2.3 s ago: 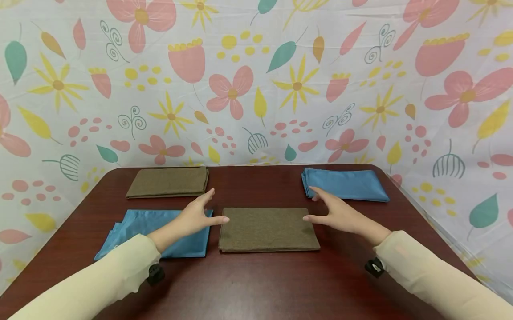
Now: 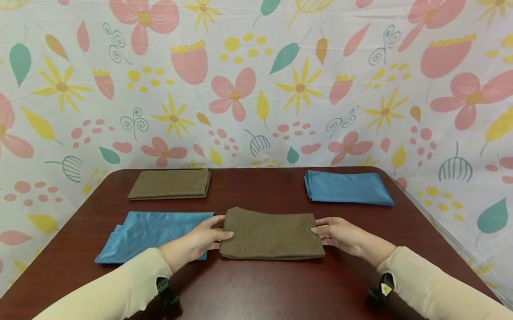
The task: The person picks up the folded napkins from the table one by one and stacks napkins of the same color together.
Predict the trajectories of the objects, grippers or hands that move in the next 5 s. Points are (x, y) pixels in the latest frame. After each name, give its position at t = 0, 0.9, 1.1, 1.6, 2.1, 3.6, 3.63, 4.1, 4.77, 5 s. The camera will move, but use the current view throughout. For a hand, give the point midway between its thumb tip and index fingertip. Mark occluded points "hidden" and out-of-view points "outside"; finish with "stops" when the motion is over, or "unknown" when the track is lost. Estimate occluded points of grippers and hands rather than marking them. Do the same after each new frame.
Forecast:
folded olive brown napkin: (272, 236) (271, 230) (270, 227) (270, 214) (266, 205) (250, 181) (250, 181) (240, 167) (226, 158) (219, 153)
left hand: (239, 224) (236, 222) (235, 218) (232, 208) (228, 200) (211, 176) (210, 175) (201, 161) (189, 154) (183, 150)
right hand: (321, 225) (323, 220) (323, 217) (324, 206) (321, 198) (307, 174) (307, 174) (299, 163) (284, 151) (277, 148)

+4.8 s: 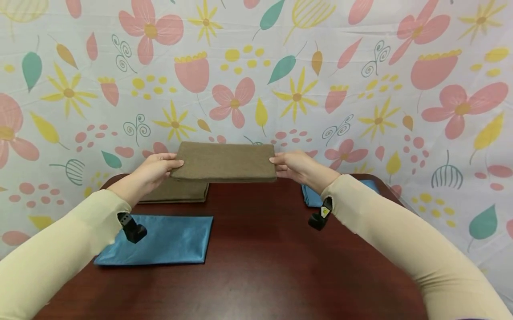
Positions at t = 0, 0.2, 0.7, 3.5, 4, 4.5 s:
folded olive brown napkin: (225, 162) (219, 158) (203, 153) (170, 179) (170, 182) (172, 184)
left hand: (189, 158) (184, 154) (170, 149) (140, 173) (142, 178) (143, 188)
right hand: (281, 156) (274, 153) (261, 147) (215, 176) (215, 180) (215, 182)

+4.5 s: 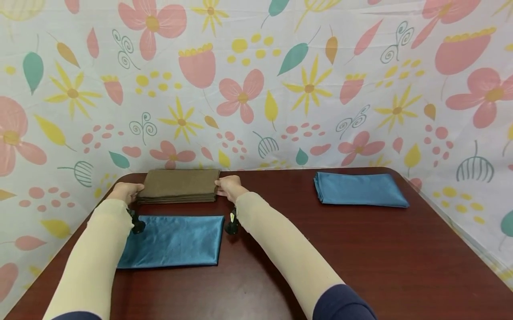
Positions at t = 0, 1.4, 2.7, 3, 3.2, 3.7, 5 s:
right hand: (225, 180) (225, 183) (238, 186) (246, 183) (249, 182) (260, 172) (301, 167)

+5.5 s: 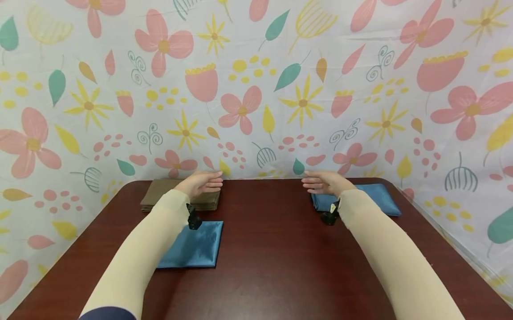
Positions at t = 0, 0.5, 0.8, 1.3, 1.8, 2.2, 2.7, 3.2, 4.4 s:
left hand: (229, 173) (246, 173) (255, 174) (271, 179) (284, 185) (294, 188) (304, 189) (314, 189) (321, 193)
right hand: (315, 171) (333, 174) (340, 176) (359, 178) (379, 179) (389, 184) (402, 192) (398, 196) (392, 195)

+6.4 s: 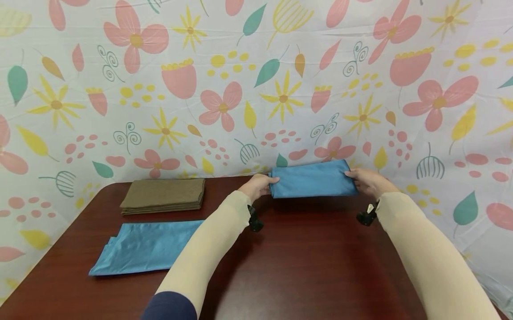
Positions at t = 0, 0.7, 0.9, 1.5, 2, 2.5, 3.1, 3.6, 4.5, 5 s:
folded blue satin napkin: (312, 180) (301, 178) (296, 177) (287, 174) (279, 174) (271, 174) (260, 176) (250, 179) (226, 183) (208, 189)
left hand: (286, 177) (270, 174) (267, 173) (260, 168) (252, 166) (243, 167) (235, 170) (223, 173) (195, 176) (178, 179)
right hand: (356, 169) (339, 170) (338, 168) (331, 165) (323, 165) (314, 166) (303, 167) (296, 170) (278, 173) (261, 183)

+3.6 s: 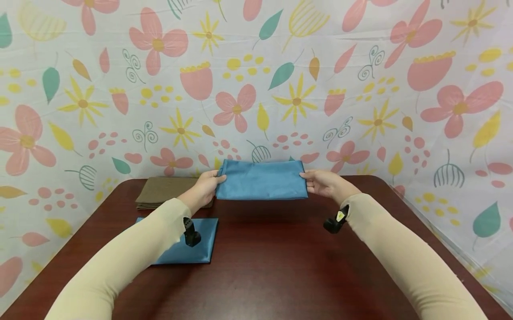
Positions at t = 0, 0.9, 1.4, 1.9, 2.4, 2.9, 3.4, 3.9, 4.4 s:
folded blue satin napkin: (261, 180) (237, 183) (220, 188) (206, 195) (189, 203) (175, 212) (169, 222) (167, 231) (165, 233)
left hand: (235, 173) (208, 175) (191, 177) (176, 182) (161, 191) (144, 199) (139, 210) (139, 220) (139, 224)
right hand: (307, 172) (289, 175) (272, 184) (262, 192) (244, 200) (233, 208) (228, 218) (223, 225) (221, 226)

